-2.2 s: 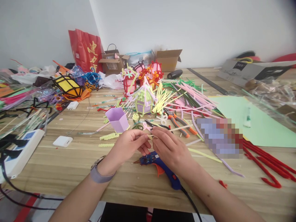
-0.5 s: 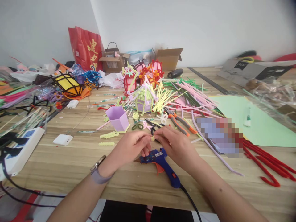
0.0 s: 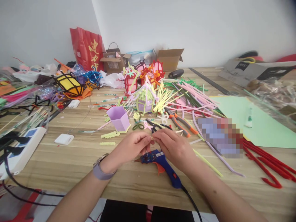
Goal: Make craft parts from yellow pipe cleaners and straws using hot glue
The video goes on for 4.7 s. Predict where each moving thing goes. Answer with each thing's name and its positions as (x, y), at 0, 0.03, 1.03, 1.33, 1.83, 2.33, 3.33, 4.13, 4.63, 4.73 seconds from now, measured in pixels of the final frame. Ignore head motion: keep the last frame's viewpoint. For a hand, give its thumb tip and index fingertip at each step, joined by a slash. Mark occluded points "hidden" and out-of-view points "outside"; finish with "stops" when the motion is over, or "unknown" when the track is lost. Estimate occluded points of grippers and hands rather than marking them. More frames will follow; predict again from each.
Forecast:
thin wooden stick: hidden hidden hidden hidden (160, 144) (144, 142) hidden hidden hidden hidden
long yellow pipe cleaner: (201, 157) (201, 157) (210, 164) (156, 143) (156, 130) (148, 129) (168, 166) stops
left hand: (153, 137)/(150, 149) (153, 137)/(150, 149) (151, 141)/(152, 146) (152, 142)/(153, 147) (160, 135)/(154, 135) (149, 127)/(149, 131) (155, 133)/(153, 139) (155, 135)/(154, 134) (155, 136)/(152, 138) (155, 136)/(151, 138)
right hand: (157, 137)/(153, 141) (157, 137)/(153, 141) (156, 137)/(154, 142) (157, 140)/(162, 152) (157, 134)/(155, 142) (152, 135)/(151, 141) (158, 134)/(154, 134) stops

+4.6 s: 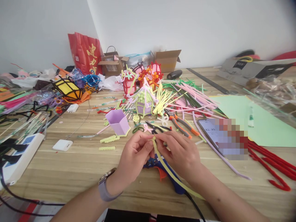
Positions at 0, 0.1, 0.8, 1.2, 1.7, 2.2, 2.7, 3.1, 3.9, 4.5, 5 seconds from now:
thin wooden stick: hidden hidden (142, 165) (146, 155) (143, 170) (153, 138) hidden hidden hidden hidden hidden
long yellow pipe cleaner: (170, 173) (170, 173) (153, 136) (153, 136) (179, 179) (158, 139) (208, 147) (209, 148) (206, 150) (156, 145) (207, 153)
left hand: (155, 140)/(152, 142) (155, 140)/(152, 142) (153, 135)/(151, 135) (155, 138)/(153, 135) (154, 135)/(151, 134) (149, 139)/(152, 148) (149, 138)/(146, 152) (151, 138)/(149, 154) (153, 144)/(153, 152) (158, 146)/(153, 155) (156, 145)/(151, 159)
right hand: (159, 138)/(154, 141) (159, 137)/(153, 139) (157, 139)/(160, 148) (153, 138)/(158, 145) (150, 137)/(151, 146) (163, 142)/(163, 149) (160, 141)/(155, 136) (161, 141)/(155, 140) (159, 145)/(156, 145) (160, 144)/(160, 149) (159, 147)/(157, 151)

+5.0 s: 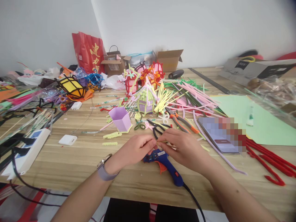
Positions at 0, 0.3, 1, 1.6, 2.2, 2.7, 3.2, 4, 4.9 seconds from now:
thin wooden stick: hidden hidden hidden (186, 154) (181, 139) (173, 135) (181, 142) (187, 164) (187, 146)
long yellow pipe cleaner: (204, 147) (187, 147) (160, 147) (195, 163) (159, 139) (156, 135) (156, 137) (156, 146) (161, 143)
left hand: (156, 140)/(152, 153) (160, 147)/(158, 153) (160, 142)/(154, 154) (162, 146)/(155, 156) (158, 137)/(154, 146) (154, 135)/(155, 138) (156, 138)/(157, 138) (153, 137)/(152, 153) (160, 140)/(159, 155)
right hand: (160, 142)/(158, 146) (161, 147)/(161, 152) (161, 146)/(162, 152) (161, 145)/(164, 147) (156, 136)/(160, 140) (157, 134)/(159, 135) (161, 139)/(161, 139) (160, 151)/(155, 151) (164, 141)/(156, 140)

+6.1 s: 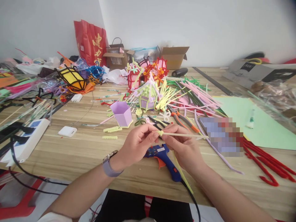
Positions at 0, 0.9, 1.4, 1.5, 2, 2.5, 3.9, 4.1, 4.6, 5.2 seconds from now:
thin wooden stick: (181, 135) (183, 135) (178, 129) (178, 128) (176, 128) (172, 124) (185, 155) (187, 144) (168, 123) (175, 148)
long yellow pipe cleaner: (161, 133) (158, 136) (160, 135) (161, 135) (158, 137) (156, 130) (164, 142) (163, 136) (156, 128) (161, 141)
left hand: (159, 134)/(159, 138) (157, 128)/(158, 146) (158, 131)/(158, 146) (158, 131)/(159, 146) (161, 137)/(156, 147) (154, 130)/(155, 139) (160, 141)/(162, 143) (157, 136)/(161, 136) (151, 128)/(155, 126) (157, 140)/(159, 142)
right hand: (162, 135)/(164, 138) (163, 137)/(159, 138) (164, 133)/(162, 135) (164, 133)/(162, 135) (159, 137)/(156, 137) (159, 134)/(155, 136) (166, 137)/(166, 141) (166, 136)/(166, 142) (158, 135)/(156, 142) (163, 137)/(162, 141)

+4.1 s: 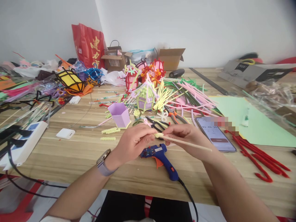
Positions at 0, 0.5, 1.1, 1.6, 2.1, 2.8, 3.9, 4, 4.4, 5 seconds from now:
thin wooden stick: (183, 142) (164, 123) (172, 147) (168, 125) (168, 126) (170, 127) hidden hidden hidden (170, 129)
long yellow pipe cleaner: (160, 136) (153, 128) (158, 140) (153, 128) (154, 131) (154, 128) (156, 131) (155, 132) (154, 135) (155, 131)
left hand: (154, 135)/(158, 136) (148, 128)/(152, 126) (154, 139)/(156, 142) (149, 127)/(153, 128) (150, 132)/(151, 133) (149, 128)/(153, 128) (154, 134)/(155, 129) (155, 134)/(156, 126) (151, 136)/(153, 136) (152, 130)/(154, 135)
right hand: (162, 136)/(162, 142) (155, 135)/(153, 141) (160, 137)/(159, 141) (154, 133)/(158, 146) (161, 130)/(159, 134) (155, 131)/(158, 140) (161, 129)/(159, 132) (161, 129)/(158, 133) (158, 134)/(155, 136) (156, 133)/(158, 139)

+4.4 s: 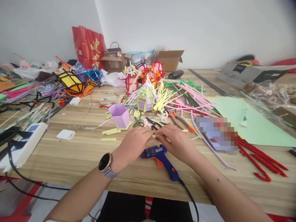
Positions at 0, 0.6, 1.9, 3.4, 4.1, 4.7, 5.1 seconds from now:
thin wooden stick: hidden (170, 130) (167, 127) (160, 128) (162, 126) (154, 121) (154, 121)
long yellow pipe cleaner: (154, 136) (155, 131) (155, 129) (151, 138) (157, 139) (154, 135) (154, 134)
short coiled yellow pipe cleaner: (108, 139) (108, 139) (108, 139) hidden (156, 136) (151, 134) (151, 133)
left hand: (152, 136)/(153, 137) (153, 131)/(154, 136) (150, 128)/(153, 129) unknown
right hand: (158, 135)/(155, 136) (157, 134)/(158, 140) (157, 132)/(156, 137) (156, 129)/(159, 134) (159, 131)/(162, 136) (154, 138)/(153, 127) (152, 141)/(152, 120)

